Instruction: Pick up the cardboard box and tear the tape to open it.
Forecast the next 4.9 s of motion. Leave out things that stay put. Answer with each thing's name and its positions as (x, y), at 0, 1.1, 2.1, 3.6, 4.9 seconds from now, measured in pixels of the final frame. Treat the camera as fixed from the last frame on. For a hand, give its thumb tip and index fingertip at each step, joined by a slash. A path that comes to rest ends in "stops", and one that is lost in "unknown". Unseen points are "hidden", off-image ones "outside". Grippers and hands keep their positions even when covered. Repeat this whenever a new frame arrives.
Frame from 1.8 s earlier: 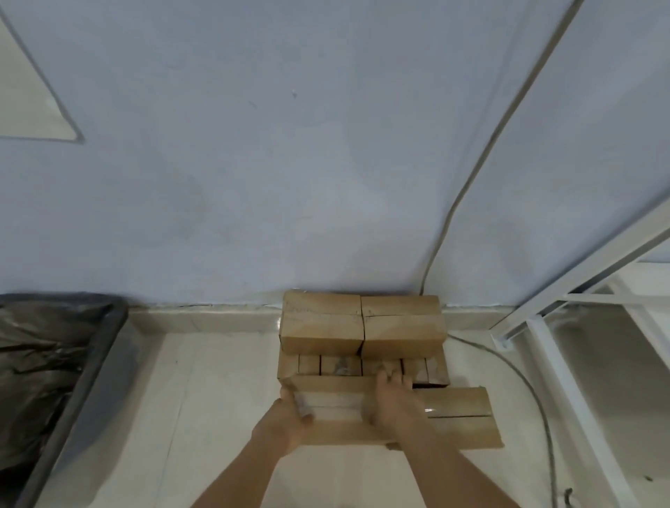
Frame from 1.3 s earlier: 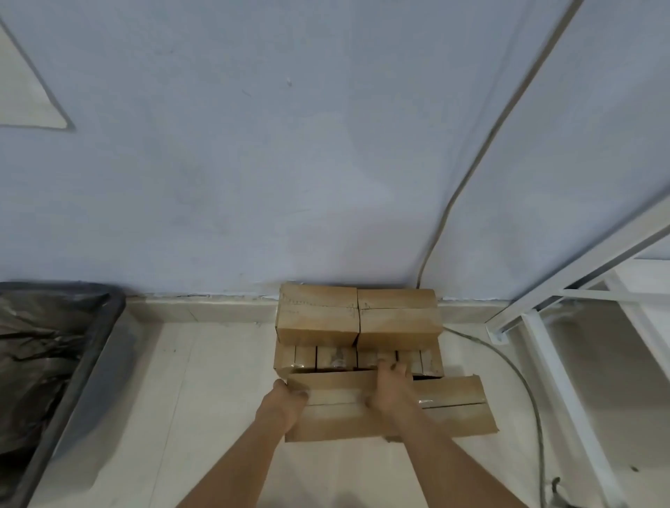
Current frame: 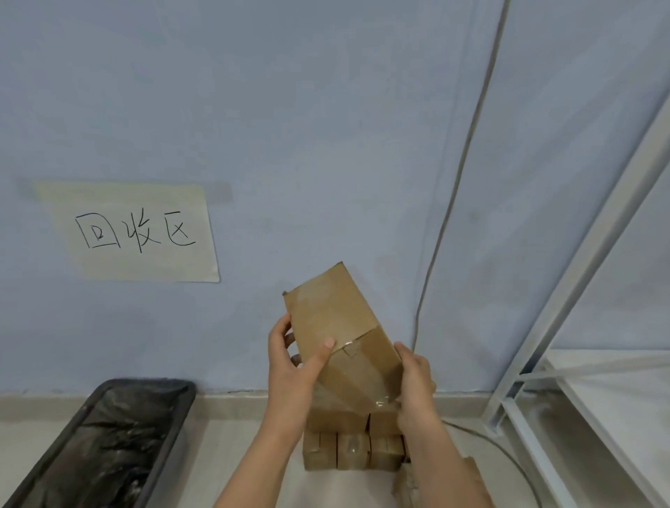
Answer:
brown cardboard box: (343, 337) (358, 401) (324, 380) (341, 454) (349, 461)
clear packing tape: (366, 375) (385, 380) hidden hidden hidden
left hand: (332, 335)/(297, 307) (363, 426)/(359, 347) (350, 413)/(333, 341) (360, 450)/(353, 364) (360, 450)/(354, 371)
right hand: (396, 342)/(396, 353) (392, 365)/(382, 385) (349, 372)/(342, 351) (357, 377)/(353, 399) (358, 375)/(350, 400)

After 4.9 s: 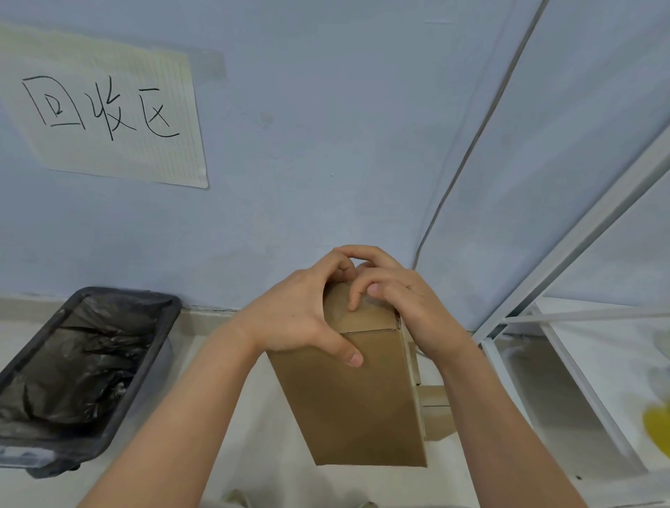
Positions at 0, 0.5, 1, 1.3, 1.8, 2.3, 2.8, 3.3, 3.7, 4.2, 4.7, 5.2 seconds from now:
brown cardboard box: (354, 372) (355, 373) (355, 374) (365, 382) (362, 387) (349, 385) (342, 383) (342, 300) (340, 286) (336, 326) (326, 358) (344, 325)
clear packing tape: hidden hidden hidden hidden hidden hidden hidden (378, 286) (378, 286) (372, 317) (371, 328) (414, 274)
left hand: (364, 363)/(362, 285) (368, 365)/(367, 285) (369, 366)/(363, 289) (377, 369)/(370, 295) (377, 376)/(373, 307) (364, 375)/(368, 294) (368, 377)/(363, 300) (361, 352)/(360, 260) (365, 339)/(365, 262) (352, 366)/(355, 281) (350, 382)/(359, 300) (359, 355)/(353, 262)
right hand: (367, 289)/(357, 313) (365, 291)/(364, 312) (366, 292)/(361, 311) (367, 292)/(369, 311) (366, 300)/(375, 318) (373, 299)/(364, 315) (361, 302)/(365, 316) (394, 269)/(378, 235) (396, 256)/(377, 225) (369, 300)/(358, 305) (358, 317)/(360, 324) (404, 253)/(416, 257)

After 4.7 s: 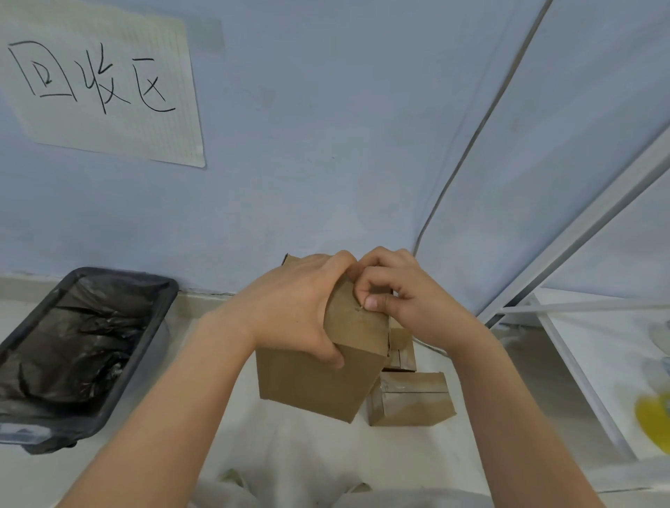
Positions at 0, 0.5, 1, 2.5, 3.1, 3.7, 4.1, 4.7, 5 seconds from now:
brown cardboard box: (325, 340) (344, 308) (325, 266) (339, 278) (353, 285) (323, 279) (312, 287) (335, 278) (335, 258)
clear packing tape: (371, 312) (417, 257) (388, 269) (378, 270) (413, 283) (391, 269) (402, 261) (412, 264) (447, 260)
left hand: (348, 365)/(360, 283) (358, 338)/(354, 244) (352, 314)/(341, 227) (364, 343)/(339, 245) (354, 350)/(353, 247) (355, 330)/(345, 234) (361, 326)/(351, 224) (335, 331)/(366, 247) (328, 314)/(350, 227)
right hand: (358, 301)/(360, 307) (407, 235)/(420, 239) (384, 248)/(385, 247) (398, 236)/(395, 219) (510, 245)/(495, 242) (370, 263)/(390, 275) (432, 248)/(454, 264) (379, 265)/(396, 265) (416, 252)/(423, 277)

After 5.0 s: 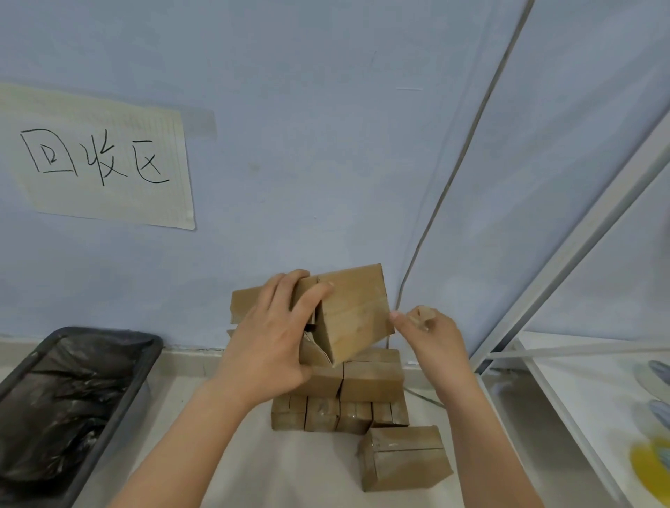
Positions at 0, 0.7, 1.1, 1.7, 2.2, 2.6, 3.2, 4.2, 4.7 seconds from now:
brown cardboard box: (314, 319) (333, 329) (342, 335) (310, 338) (300, 328) (300, 376) (300, 390) (307, 331) (309, 334)
clear packing tape: (421, 316) (412, 326) (410, 323) (373, 336) (366, 326) (360, 316) (344, 318) hidden hidden
left hand: (309, 376)/(328, 290) (314, 378)/(344, 297) (348, 381)/(339, 289) (346, 379)/(314, 301) (320, 375)/(314, 277) (308, 408)/(327, 303) (310, 422)/(330, 316) (321, 372)/(319, 288) (320, 370)/(323, 292)
right hand: (392, 309)/(400, 333) (372, 313)/(382, 307) (374, 312)/(396, 314) (350, 325)/(358, 335) (394, 298)/(377, 290) (349, 345)/(317, 348) (340, 342)/(330, 359) (334, 322)/(357, 334) (345, 318)/(349, 331)

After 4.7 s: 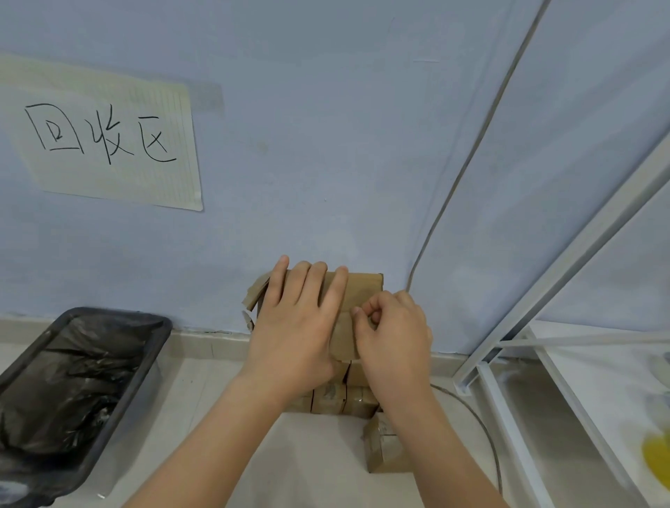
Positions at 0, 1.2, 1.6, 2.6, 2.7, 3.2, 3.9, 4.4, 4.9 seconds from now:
brown cardboard box: (319, 316) (317, 316) (325, 302) (366, 320) (364, 335) (332, 373) (330, 330) (319, 322) (336, 316)
clear packing tape: hidden (386, 317) (409, 298) (417, 294) (416, 295) (371, 320) (387, 316) (397, 313) (433, 313)
left hand: (330, 353)/(334, 275) (330, 355)/(327, 275) (343, 348)/(325, 260) (356, 369)/(341, 250) (368, 375)/(348, 252) (352, 393)/(341, 315) (329, 377)/(318, 297) (341, 371)/(330, 280) (378, 360)/(354, 259)
right hand: (357, 301)/(361, 314) (370, 300)/(375, 321) (409, 284)/(403, 300) (433, 268)/(425, 281) (431, 266)/(421, 280) (377, 281)/(374, 294) (381, 336)/(405, 340) (377, 320)/(395, 335) (431, 270)/(428, 284)

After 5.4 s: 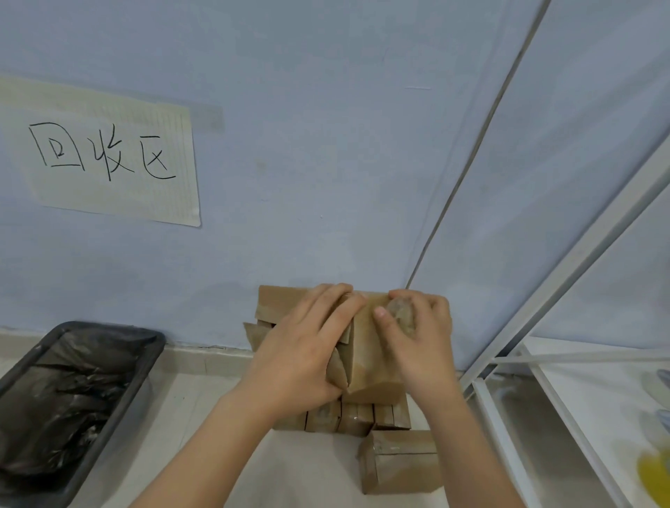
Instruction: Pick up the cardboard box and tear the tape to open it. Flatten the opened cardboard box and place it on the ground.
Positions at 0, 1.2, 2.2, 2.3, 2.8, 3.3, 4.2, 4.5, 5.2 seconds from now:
brown cardboard box: (345, 337) (353, 325) (360, 278) (368, 266) (314, 275) (347, 310) (323, 337) (330, 340) (278, 332)
clear packing tape: (401, 314) (440, 374) (445, 346) (459, 348) (457, 358) (455, 368) (414, 385) (414, 377) hidden
left hand: (346, 387)/(362, 297) (329, 372)/(356, 288) (343, 324)/(307, 300) (318, 289)/(307, 279) (234, 283)/(263, 264) (303, 394)/(324, 330) (295, 365)/(275, 347) (288, 333)/(250, 338) (230, 288)/(226, 280)
right hand: (373, 306)/(383, 294) (410, 356)/(390, 314) (426, 303)/(448, 295) (439, 304)/(465, 296) (416, 343)/(445, 342) (438, 325)/(408, 317) (362, 354)/(370, 353) (371, 336)/(404, 352) (354, 314)/(363, 302)

